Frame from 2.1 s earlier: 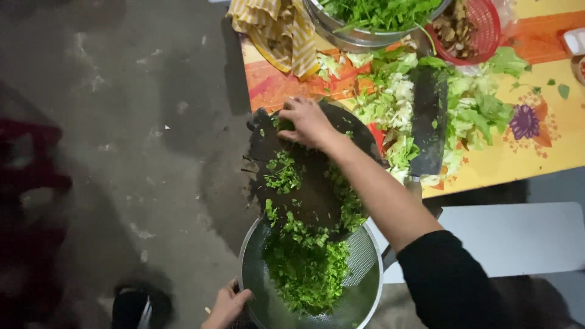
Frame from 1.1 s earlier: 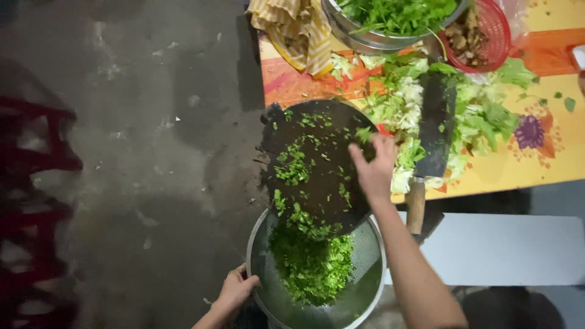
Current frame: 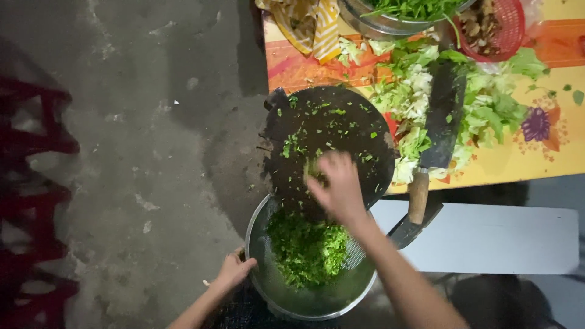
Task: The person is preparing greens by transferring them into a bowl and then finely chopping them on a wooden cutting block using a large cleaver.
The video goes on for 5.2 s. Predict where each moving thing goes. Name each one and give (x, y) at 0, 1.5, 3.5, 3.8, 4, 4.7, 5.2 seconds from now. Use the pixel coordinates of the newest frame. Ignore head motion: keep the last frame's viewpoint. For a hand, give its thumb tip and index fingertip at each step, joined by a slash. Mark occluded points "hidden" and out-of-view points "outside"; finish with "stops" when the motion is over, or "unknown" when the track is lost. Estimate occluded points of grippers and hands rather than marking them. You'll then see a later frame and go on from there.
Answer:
right hand: (306, 178)/(310, 170) (301, 242)/(305, 235) unknown

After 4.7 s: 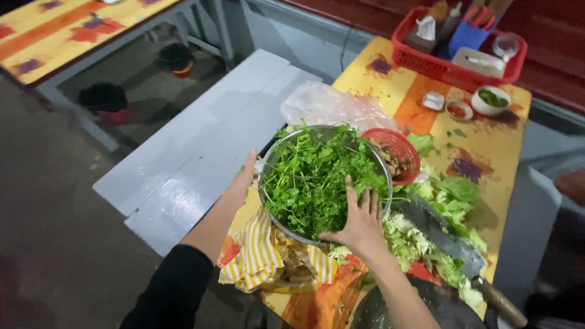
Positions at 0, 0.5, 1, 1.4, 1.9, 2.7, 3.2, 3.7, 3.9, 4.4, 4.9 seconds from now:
large cleaver with wooden handle: (448, 242) (448, 242) (448, 242) (448, 242) (448, 242) (448, 242) (448, 242) (448, 242) (448, 242) (438, 229) (472, 226)
bunch of leafy cilantro: (324, 178) (326, 173) (335, 162) (342, 145) (360, 114) (335, 148) (324, 160) (320, 110) (311, 83) (315, 65) (385, 97)
left hand: (258, 147)/(249, 167) (302, 163)/(305, 134) (305, 152)/(308, 147) (305, 182)/(321, 131) (328, 177)/(320, 113) (300, 146)/(320, 165) (300, 157)/(287, 163) (295, 105)/(297, 108) (291, 77)/(294, 82) (295, 36)/(302, 44) (374, 63)/(372, 63)
right hand: (315, 237)/(351, 175) (313, 192)/(339, 164) (334, 157)/(351, 144) (332, 135)/(358, 114) (348, 101)/(360, 68) (322, 147)/(355, 143) (310, 181)/(339, 189) (377, 226)/(382, 219) (432, 253)/(445, 250) (489, 291)/(484, 271) (537, 304)/(513, 277)

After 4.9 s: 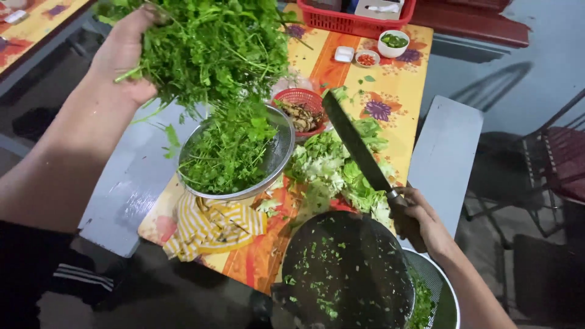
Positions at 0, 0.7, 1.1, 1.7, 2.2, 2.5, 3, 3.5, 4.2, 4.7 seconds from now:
large cleaver with wooden handle: (363, 155) (417, 235) (509, 324) (391, 306) (374, 302) (366, 306) (350, 292) (349, 271) (379, 222) (352, 175)
bunch of leafy cilantro: (215, 46) (333, 165) (344, 249) (339, 270) (352, 275) (350, 270) (349, 264) (347, 261) (344, 264) (350, 264)
left hand: (163, 12)/(170, 13) (296, 161)/(303, 146) (344, 253)/(342, 217) (347, 281)/(360, 238) (332, 291)/(345, 247) (324, 283)/(341, 242) (324, 280)/(336, 247) (329, 276)/(335, 249) (332, 282)/(333, 251) (336, 301)/(333, 255)
right hand: (408, 205)/(395, 190) (398, 311)/(405, 297) outside outside outside outside outside (353, 326)/(363, 314) (405, 270)/(423, 259) (376, 205)/(381, 182)

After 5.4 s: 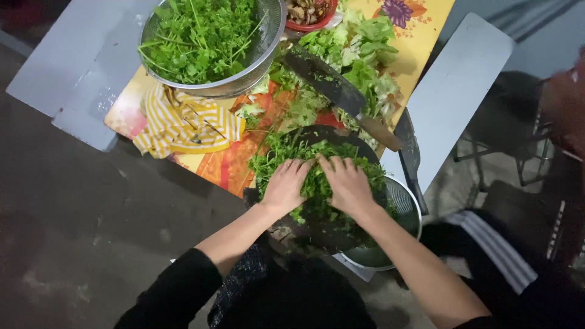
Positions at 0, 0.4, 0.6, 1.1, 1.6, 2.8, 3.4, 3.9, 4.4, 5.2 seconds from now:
bunch of leafy cilantro: (315, 178) (320, 189) (310, 187) (318, 188) (305, 179) (297, 182) (304, 186) (304, 185) (309, 188) (310, 187)
left hand: (305, 202)/(311, 163) (311, 194)/(311, 148) (299, 192)/(302, 143) (303, 207)/(338, 165) (321, 214)/(338, 184) (333, 202)/(333, 187) (323, 207)/(344, 175) (338, 187)/(338, 163) (327, 208)/(339, 185) (336, 216)/(348, 178)
right hand: (333, 200)/(321, 159) (331, 204)/(346, 160) (332, 200)/(354, 162) (324, 199)/(347, 178) (341, 228)/(353, 202) (271, 132)/(280, 125) (282, 130)/(281, 126) (332, 158)/(324, 160) (341, 150)/(341, 143) (355, 167)/(351, 151)

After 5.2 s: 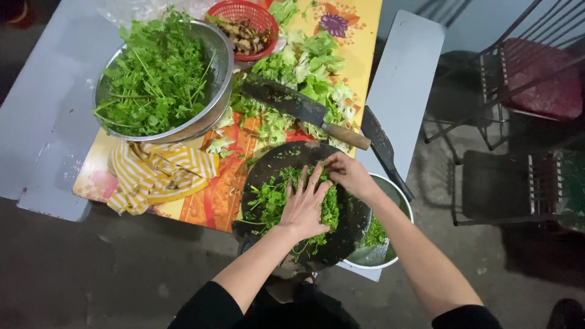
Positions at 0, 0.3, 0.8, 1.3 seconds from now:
large cleaver with wooden handle: (295, 106) (295, 106) (301, 107) (370, 174)
right hand: (332, 175)/(325, 161) (335, 168)/(333, 152) (350, 141)/(343, 119) (374, 234)/(373, 225)

